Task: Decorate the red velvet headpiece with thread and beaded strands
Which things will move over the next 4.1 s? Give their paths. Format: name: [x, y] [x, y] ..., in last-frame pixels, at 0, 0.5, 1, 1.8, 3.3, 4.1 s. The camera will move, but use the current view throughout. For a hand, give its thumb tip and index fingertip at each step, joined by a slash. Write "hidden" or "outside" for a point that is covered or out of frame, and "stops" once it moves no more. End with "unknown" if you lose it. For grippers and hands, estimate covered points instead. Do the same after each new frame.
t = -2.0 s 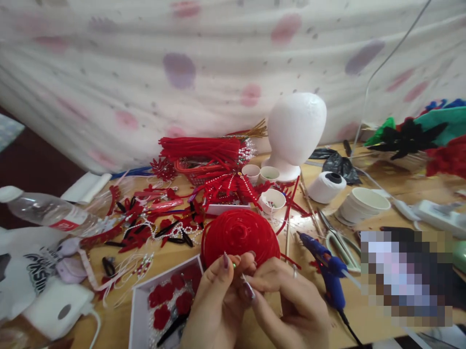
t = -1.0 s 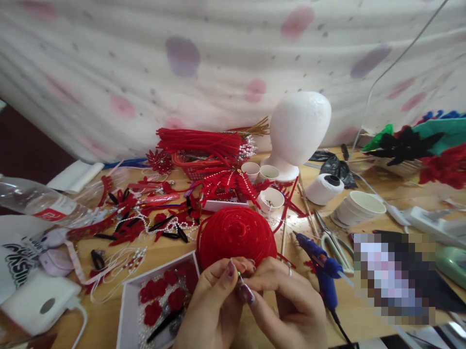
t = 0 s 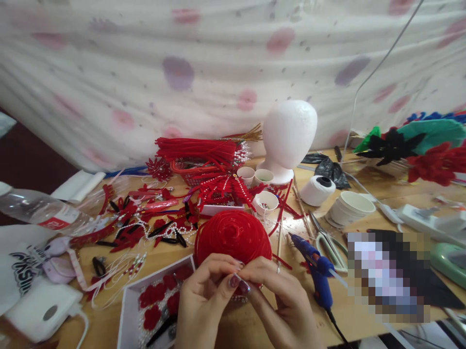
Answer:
needle with white thread: [239, 276] [238, 291] [238, 306] [225, 296] [177, 304] outside
left hand: [239, 274]/[237, 277] [236, 289]/[234, 294] [243, 308]/[235, 308] [228, 297]/[228, 302] outside/[106, 337] outside
right hand: [244, 286]/[233, 285] [240, 295]/[233, 302] [241, 307]/[231, 314] [230, 297]/[216, 298] [281, 309]/[274, 315] outside/[276, 345]

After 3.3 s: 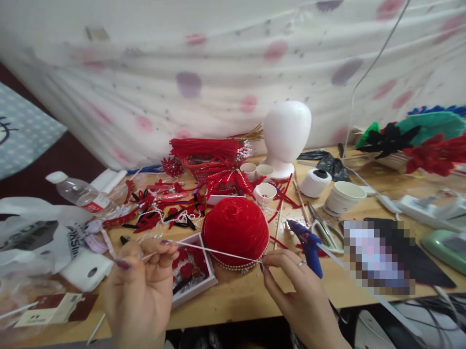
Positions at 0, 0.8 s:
needle with white thread: [191, 246] [262, 291]
left hand: [141, 248]/[148, 254] [267, 305]/[257, 309]
right hand: [270, 266]/[264, 269] [273, 307]/[262, 278]

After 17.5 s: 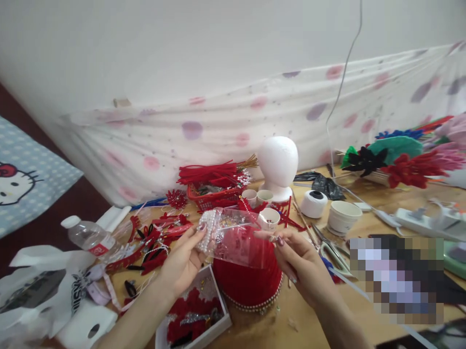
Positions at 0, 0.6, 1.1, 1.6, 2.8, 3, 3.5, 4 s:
needle with white thread: [274, 240] [235, 215] [253, 209] [266, 216] [269, 222] [268, 223] [264, 224] [262, 225]
clear plastic bag of pearl beads: [233, 237] [214, 228] [219, 205] [217, 210] [228, 216] [227, 217] [233, 222] [234, 222]
left hand: [205, 233]/[203, 226] [207, 251]/[213, 222] [209, 191]/[214, 191] [210, 205]/[209, 204] [228, 208]/[228, 211] [225, 208]/[225, 212] [233, 225]/[232, 223] [234, 228]/[231, 226]
right hand: [276, 239]/[270, 246] [229, 213]/[229, 218] [251, 207]/[248, 208] [266, 216]/[265, 218] [272, 223]/[268, 226] [270, 224]/[267, 225] [265, 227]/[265, 225] [264, 226]/[265, 224]

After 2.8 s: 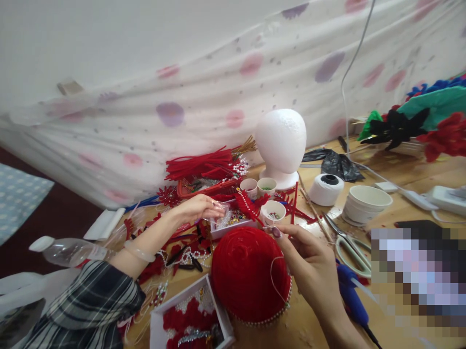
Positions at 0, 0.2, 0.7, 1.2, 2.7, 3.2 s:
needle with white thread: [271, 229] [270, 231] [265, 230] [263, 232] [260, 232] [258, 231]
left hand: [224, 205]/[224, 208] [220, 206]/[221, 210] [231, 222]/[231, 219] [233, 225]/[230, 222] [229, 223]/[228, 220] [228, 220]/[227, 218]
right hand: [275, 232]/[270, 233] [273, 233]/[269, 233] [267, 235]/[267, 231] [265, 235]/[266, 231] [264, 237]/[258, 234] [265, 238]/[256, 237]

